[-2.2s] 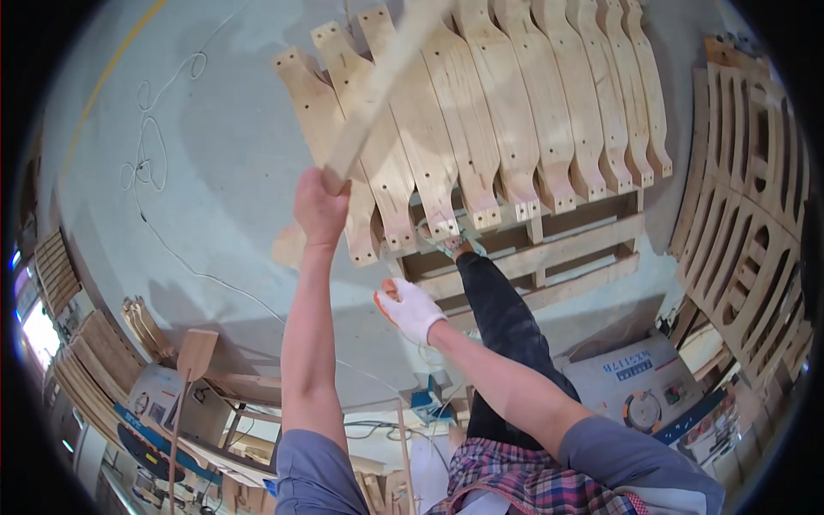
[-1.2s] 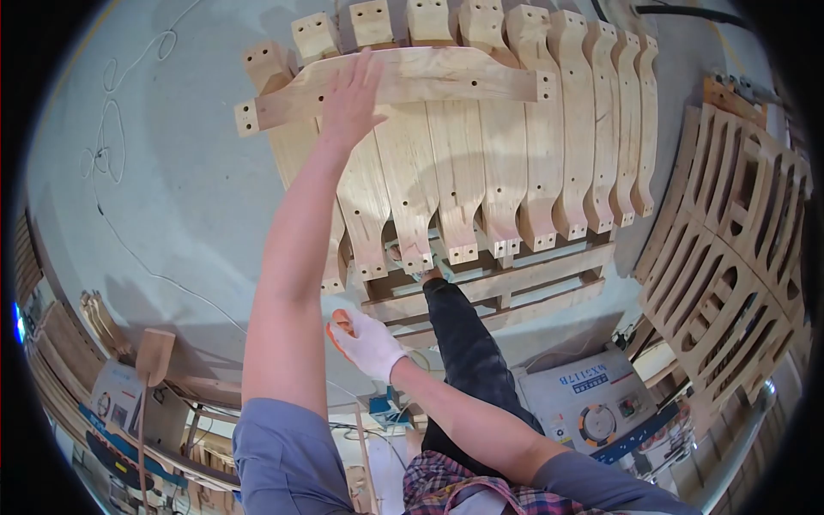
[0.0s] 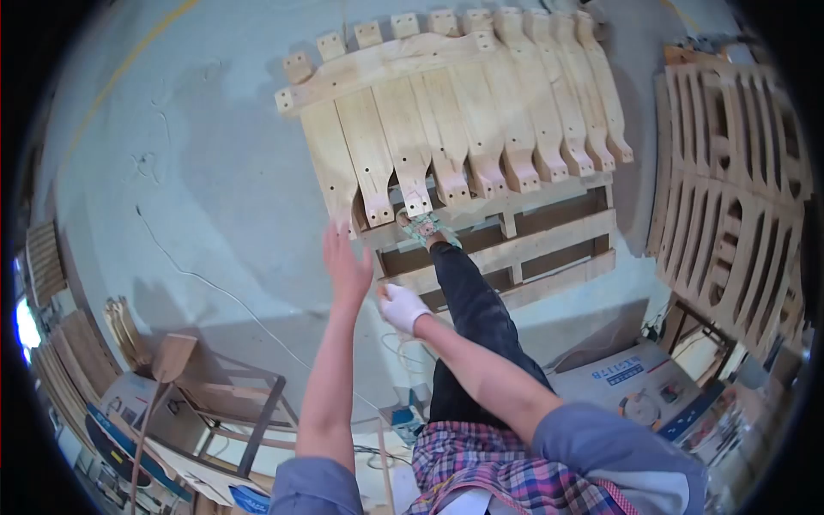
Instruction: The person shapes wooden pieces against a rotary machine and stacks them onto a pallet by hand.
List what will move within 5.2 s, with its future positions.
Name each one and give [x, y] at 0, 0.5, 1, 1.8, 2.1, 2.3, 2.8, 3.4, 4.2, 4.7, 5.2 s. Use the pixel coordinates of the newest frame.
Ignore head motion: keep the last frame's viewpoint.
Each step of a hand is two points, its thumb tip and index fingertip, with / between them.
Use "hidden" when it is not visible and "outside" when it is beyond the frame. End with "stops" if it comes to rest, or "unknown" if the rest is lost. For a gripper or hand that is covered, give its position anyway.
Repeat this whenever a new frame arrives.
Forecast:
left hand: [364, 250]/[347, 223] [432, 439]/[428, 425] unknown
right hand: [379, 297]/[379, 297] [628, 409]/[640, 377] [700, 449]/[712, 433] unknown

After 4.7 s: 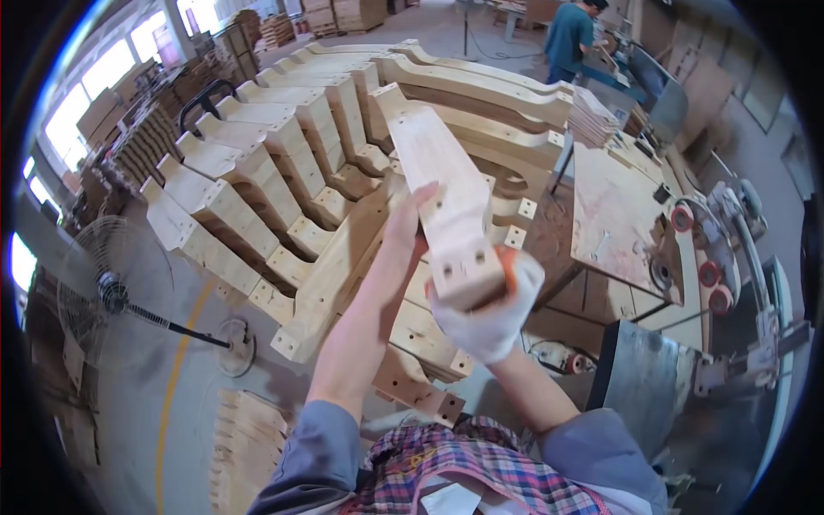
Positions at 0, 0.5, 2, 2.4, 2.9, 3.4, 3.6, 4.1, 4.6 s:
curved wooden piece with drilled holes: [438, 174] [475, 355] outside outside outside outside outside outside [622, 491]
left hand: [437, 189]/[438, 187] [416, 409]/[450, 372] outside outside outside [629, 513]/outside [629, 514]/outside [637, 493]/[620, 496] [653, 444]/[637, 445]
right hand: [443, 284]/[506, 252] [561, 382]/[545, 359] outside outside outside outside outside outside outside

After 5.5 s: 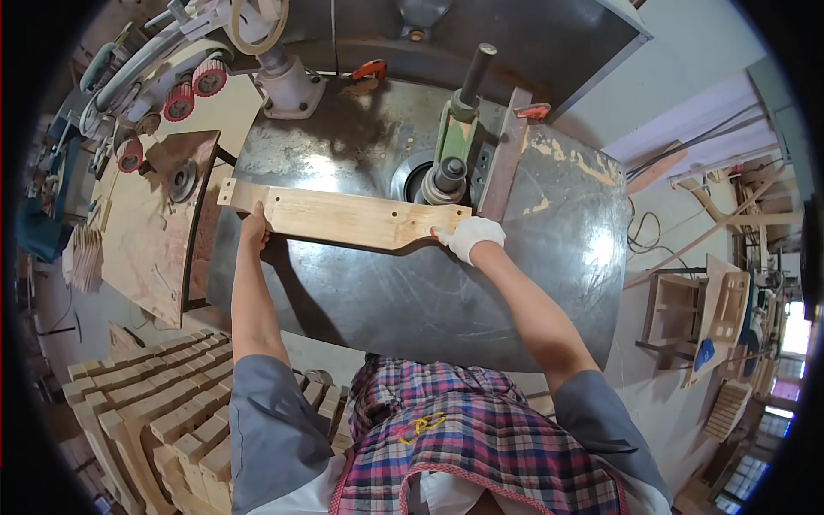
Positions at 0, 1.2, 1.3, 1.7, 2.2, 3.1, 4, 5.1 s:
curved wooden piece with drilled holes: [335, 219] [302, 335] [431, 355] [548, 364] [515, 317] [544, 248] [534, 263] [503, 252]
left hand: [257, 204]/[268, 224] [229, 338]/[236, 308] [415, 337]/[390, 319] [604, 344]/[586, 320] [445, 324]/[453, 344] [473, 248]/[483, 268] [468, 237]/[471, 258] [416, 235]/[426, 254]
right hand: [437, 229]/[470, 238] [515, 344]/[542, 284] [604, 372]/[652, 289] [667, 406]/[679, 354] [614, 319]/[604, 315] [618, 257]/[622, 273] [609, 295]/[608, 313] [588, 281]/[589, 297]

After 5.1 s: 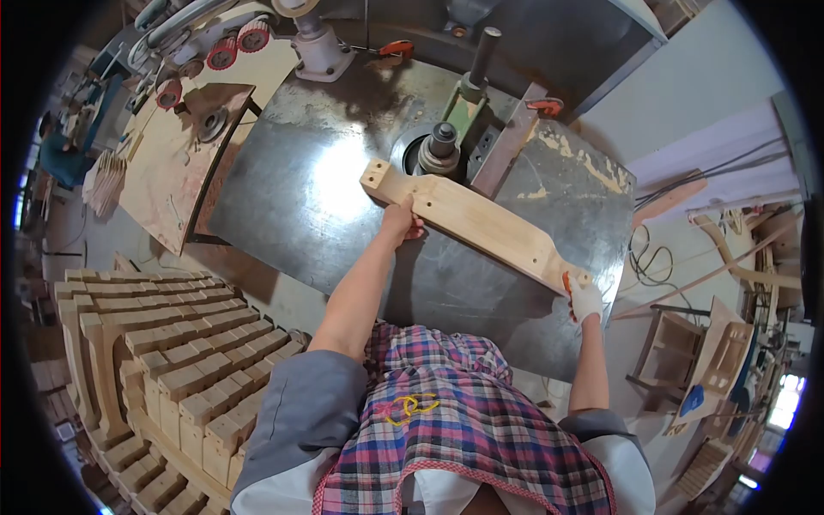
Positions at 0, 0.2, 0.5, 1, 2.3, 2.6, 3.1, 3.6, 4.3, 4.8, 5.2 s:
curved wooden piece with drilled holes: [487, 227] [444, 215] [391, 211] [360, 180] [314, 233] [337, 287] [379, 312] [390, 410] [412, 501] outside outside
left hand: [406, 196]/[412, 216] [365, 197]/[368, 216] [293, 188]/[259, 184] [275, 155]/[258, 153] [227, 274]/[214, 281] [255, 331]/[237, 342] [342, 336]/[348, 328] [382, 457]/[372, 446] outside outside outside
right hand: [572, 274]/[572, 293] [545, 258]/[550, 268] [493, 251]/[508, 258] [456, 222]/[480, 245] [408, 209]/[437, 216] [443, 260]/[466, 257] [490, 305]/[505, 298] [482, 362]/[497, 359] [369, 465]/[374, 454] outside outside

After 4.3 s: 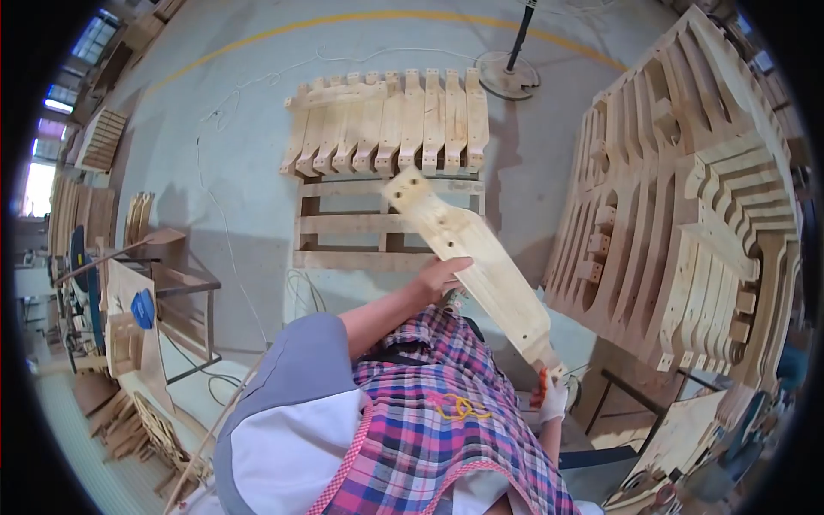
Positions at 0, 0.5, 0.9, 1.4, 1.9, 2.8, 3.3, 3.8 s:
curved wooden piece with drilled holes: [489, 277] [465, 232] [459, 209] [456, 130] [443, 96] stops
left hand: [466, 264]/[469, 260] [434, 239]/[435, 238] [434, 210]/[435, 213] [412, 168]/[408, 161] [397, 142]/[396, 139] [410, 168]/[407, 166] [468, 222]/[469, 220] [592, 328]/[595, 328]
right hand: [549, 371]/[542, 382] [512, 281]/[543, 228] [462, 228]/[473, 177] [457, 139]/[463, 115] [446, 99]/[441, 84] [433, 179]/[436, 174] [529, 313]/[531, 314] [525, 382]/[524, 380]

